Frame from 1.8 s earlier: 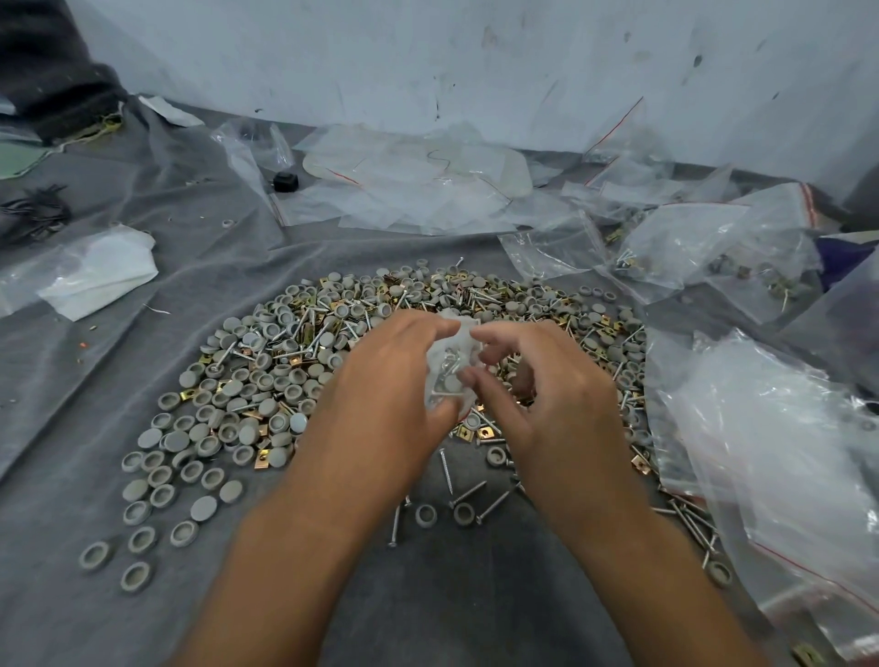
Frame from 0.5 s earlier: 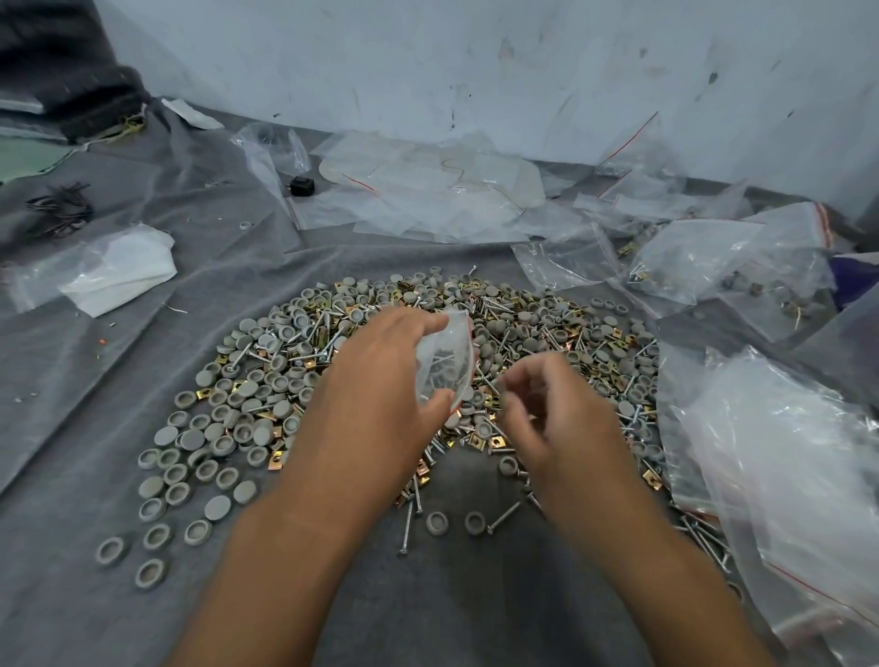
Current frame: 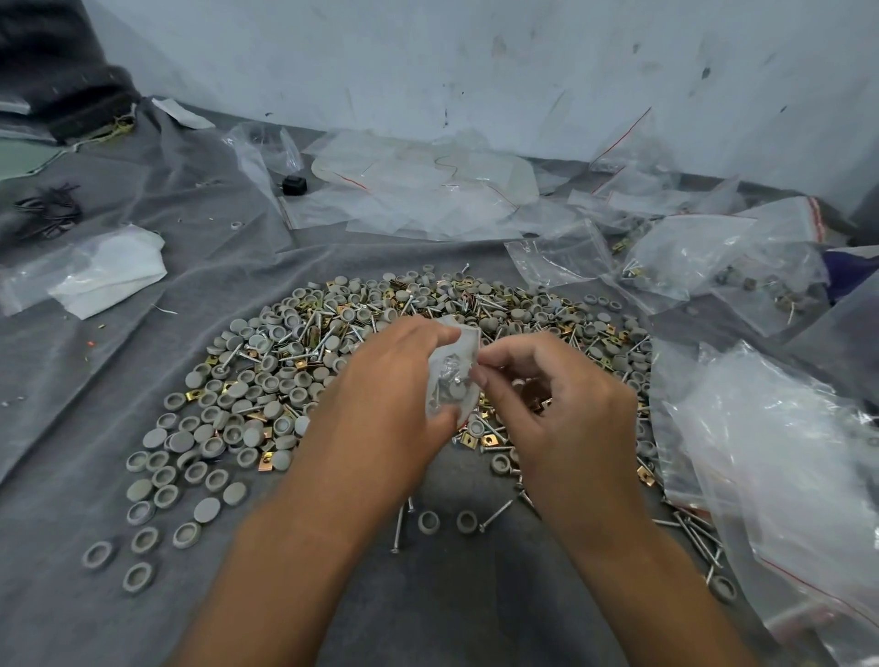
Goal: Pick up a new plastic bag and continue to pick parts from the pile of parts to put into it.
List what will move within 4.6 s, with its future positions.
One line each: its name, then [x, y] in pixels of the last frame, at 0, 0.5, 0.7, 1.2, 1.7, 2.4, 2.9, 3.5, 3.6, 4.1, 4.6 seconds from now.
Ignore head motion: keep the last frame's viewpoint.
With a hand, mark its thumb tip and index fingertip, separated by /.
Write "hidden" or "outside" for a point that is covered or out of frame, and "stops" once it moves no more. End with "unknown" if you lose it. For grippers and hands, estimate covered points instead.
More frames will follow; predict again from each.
clear zip bag with red seal: [452, 371] [440, 361] [426, 348] [425, 350] [455, 368] [388, 309] [402, 334] [416, 336] [415, 337] [436, 359] [408, 338]
long silver screw: [497, 513] [497, 513] [494, 512] [524, 509] [507, 367] hidden hidden hidden hidden hidden hidden
left hand: [469, 403]/[467, 328] [453, 394]/[442, 310] [438, 379]/[426, 298] [443, 379]/[427, 298] [465, 400]/[459, 319] [412, 341]/[373, 255] [417, 367]/[401, 287] [431, 371]/[416, 291] [429, 371]/[414, 290] [452, 385]/[451, 313] [427, 375]/[415, 291]
right hand: [474, 370]/[480, 357] [484, 518]/[477, 494] [488, 494]/[483, 474] [521, 494]/[529, 492] [511, 373]/[511, 365] [460, 436]/[482, 423] [495, 403]/[495, 407] [464, 432]/[475, 425] [478, 416]/[483, 423] [447, 351]/[445, 344] [457, 371]/[454, 365]

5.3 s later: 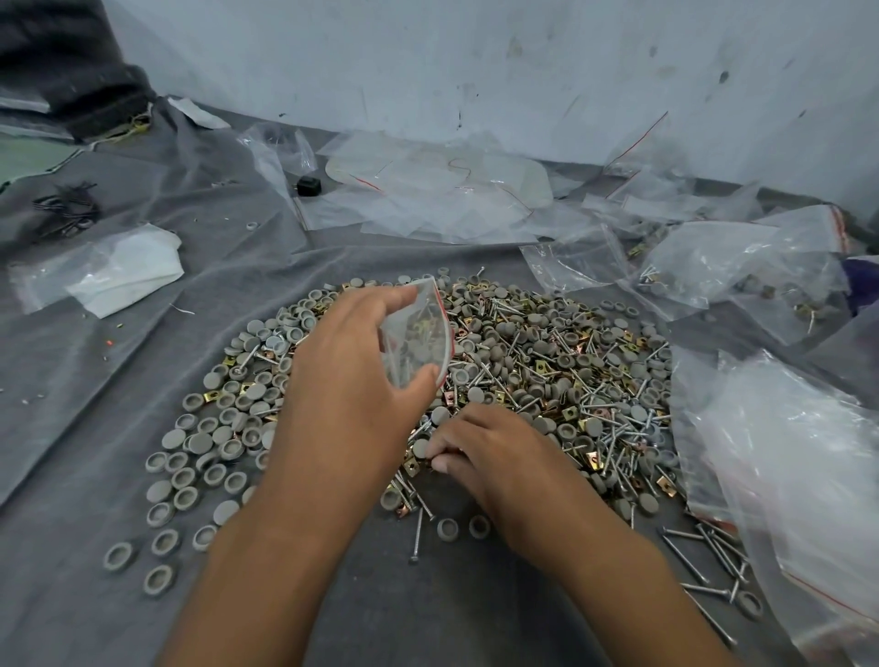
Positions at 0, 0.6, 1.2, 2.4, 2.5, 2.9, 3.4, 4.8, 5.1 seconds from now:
clear zip bag with red seal: [416, 336] [458, 365] [465, 374] [463, 370] [459, 371] [413, 335] [417, 340] [507, 317] [441, 335]
brass square nut: hidden [501, 369] [472, 360] hidden hidden hidden hidden hidden hidden
left hand: [434, 372]/[415, 288] [473, 402]/[471, 318] [473, 404]/[479, 328] [483, 392]/[486, 327] [481, 392]/[483, 333] [413, 363]/[416, 297] [420, 368]/[421, 299] [470, 293]/[445, 237] [421, 280]/[350, 235]
right hand: [429, 452]/[424, 449] [508, 368]/[495, 379] [488, 363]/[488, 348] [496, 349]/[498, 335] [482, 353]/[484, 330] [429, 454]/[411, 439] [436, 431]/[445, 429] [617, 309]/[607, 293] [529, 363]/[508, 345]

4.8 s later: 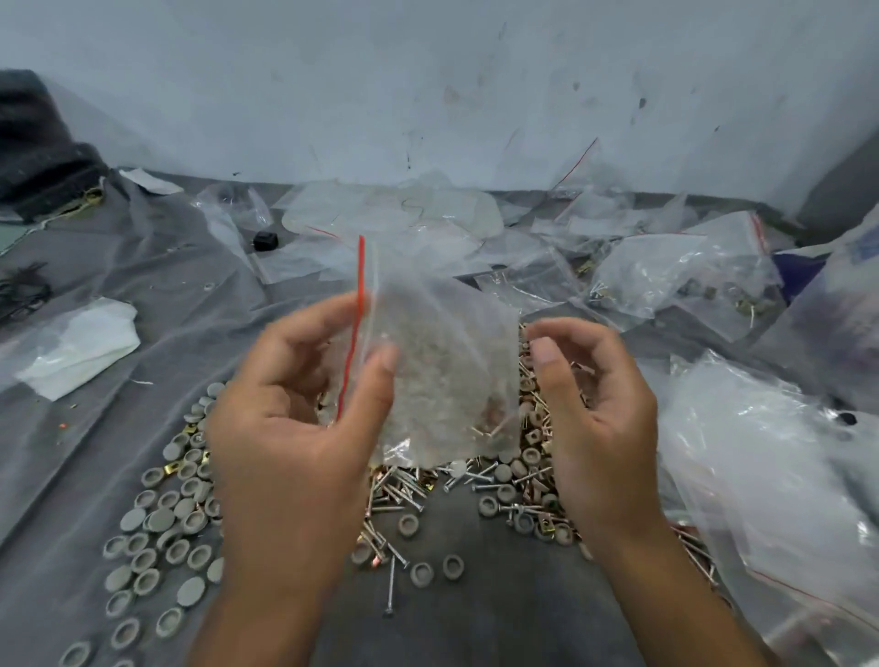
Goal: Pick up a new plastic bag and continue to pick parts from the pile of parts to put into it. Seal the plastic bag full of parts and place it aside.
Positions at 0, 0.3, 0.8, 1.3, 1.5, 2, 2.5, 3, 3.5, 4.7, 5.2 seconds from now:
clear zip bag with red seal: [433, 364] [374, 386] [448, 458] [426, 445] [441, 447] [458, 450] [467, 465] [480, 455] [473, 448] [617, 247] [643, 281]
left hand: [396, 345]/[363, 298] [345, 340]/[281, 302] [433, 403]/[394, 332] [428, 397]/[392, 346] [449, 398]/[397, 343] [476, 400]/[421, 334] [480, 410]/[428, 338] [465, 415]/[419, 355] [463, 389]/[436, 335] [374, 357]/[373, 318] [383, 358]/[377, 333]
right hand: [543, 340]/[535, 324] [473, 399]/[456, 382] [511, 358]/[502, 343] [494, 376]/[488, 374] [501, 372]/[498, 373] [497, 382]/[477, 383] [499, 403]/[529, 367] [490, 396]/[531, 333] [484, 415]/[540, 326] [648, 157]/[658, 146] [767, 601]/[758, 546]

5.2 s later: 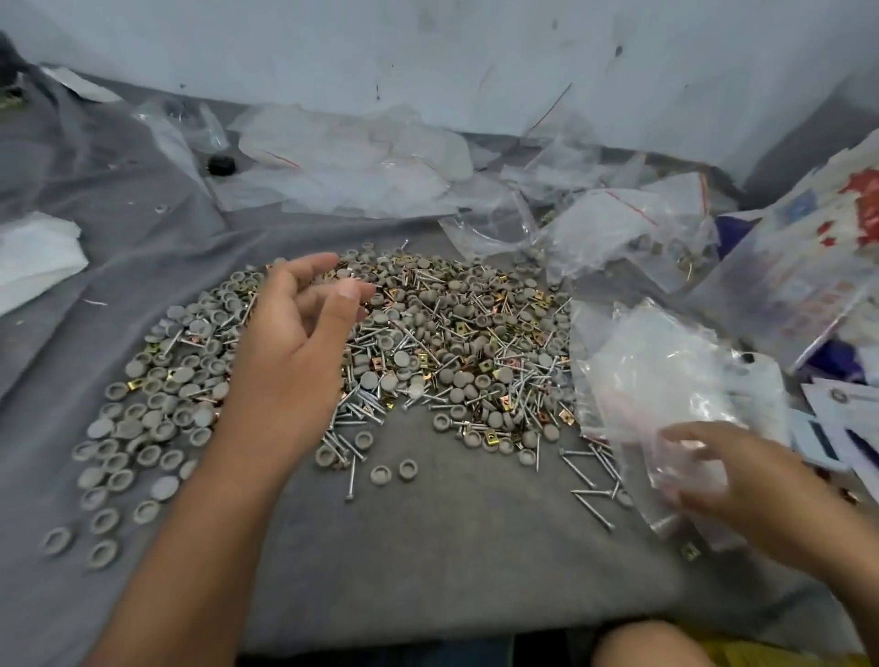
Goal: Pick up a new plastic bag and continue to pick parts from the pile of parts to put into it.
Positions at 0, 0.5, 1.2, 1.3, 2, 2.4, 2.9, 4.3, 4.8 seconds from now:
clear zip bag with red seal: [683, 461] [533, 333] [394, 325] [392, 317] [405, 289] [375, 313] [350, 309] [366, 331] [321, 294]
left hand: [346, 278]/[340, 257] [396, 296]/[395, 296] [419, 328]/[420, 339] [410, 334]/[416, 332] [381, 323]/[406, 302] [343, 314]/[374, 294] [363, 330]/[349, 272] [380, 356]/[371, 297] [317, 326]/[306, 261]
right hand: [657, 496]/[657, 455] [539, 259]/[515, 256] [418, 315]/[408, 288] [398, 325]/[410, 295] [380, 323]/[402, 315] [392, 335]/[388, 329] [404, 389]/[407, 380] [385, 315]/[390, 298] [383, 360]/[375, 342]

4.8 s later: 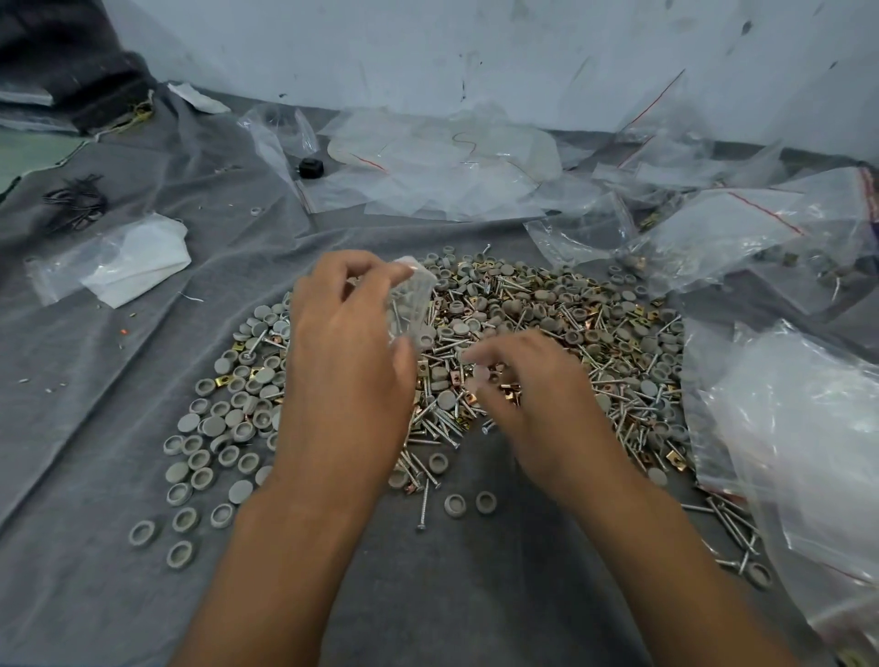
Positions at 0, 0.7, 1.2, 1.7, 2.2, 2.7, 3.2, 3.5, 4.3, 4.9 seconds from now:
clear zip bag with red seal: [409, 300] [421, 337] [430, 347] [440, 355] [436, 350] [446, 347] [443, 344] [404, 319] [420, 326] [461, 348]
grey plastic cap: hidden hidden hidden hidden [490, 385] [493, 322] hidden hidden hidden hidden
left hand: [404, 334]/[397, 264] [422, 366]/[421, 295] [439, 376]/[434, 307] [447, 378]/[451, 322] [450, 372]/[440, 299] [457, 375]/[448, 307] [453, 373]/[447, 306] [418, 344]/[405, 275] [429, 354]/[415, 280] [470, 376]/[465, 308]
right hand: [469, 375]/[460, 354] [444, 400]/[425, 366] [480, 338]/[465, 316] [451, 351]/[453, 336] [482, 398]/[477, 374] [488, 331]/[496, 305] [482, 331]/[479, 298] [451, 409]/[461, 401] [472, 409]/[463, 400] [496, 351]/[492, 325]

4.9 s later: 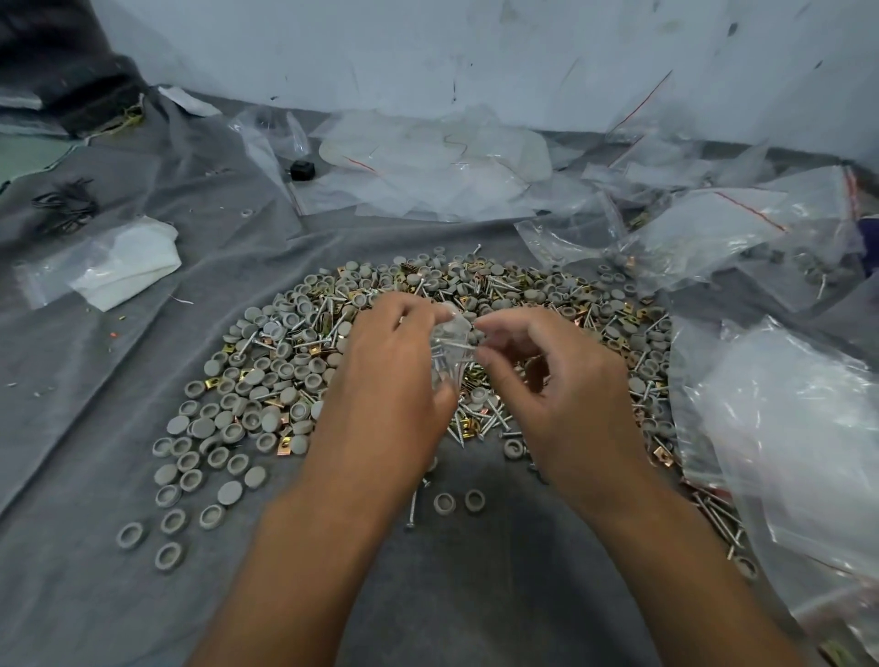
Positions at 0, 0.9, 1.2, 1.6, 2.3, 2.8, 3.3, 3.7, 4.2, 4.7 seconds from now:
clear zip bag with red seal: [448, 347] [427, 342] [427, 341] [425, 341] [431, 344] [439, 348] [442, 349] [411, 322] [415, 327] [419, 331]
long silver screw: hidden hidden hidden hidden [489, 327] [439, 350] hidden hidden hidden hidden
left hand: [457, 375]/[452, 308] [441, 369]/[432, 297] [438, 367]/[426, 295] [437, 366]/[424, 293] [448, 367]/[436, 296] [454, 366]/[447, 308] [454, 370]/[446, 309] [424, 345]/[413, 276] [423, 353]/[414, 280] [429, 360]/[420, 288]
right hand: [481, 349]/[478, 324] [470, 426]/[467, 396] [486, 417]/[475, 411] [484, 400]/[470, 382] [505, 335]/[499, 327] [458, 355]/[456, 344] [470, 345]/[475, 328] [430, 424]/[439, 393] [447, 406]/[452, 401] [483, 358]/[465, 324]

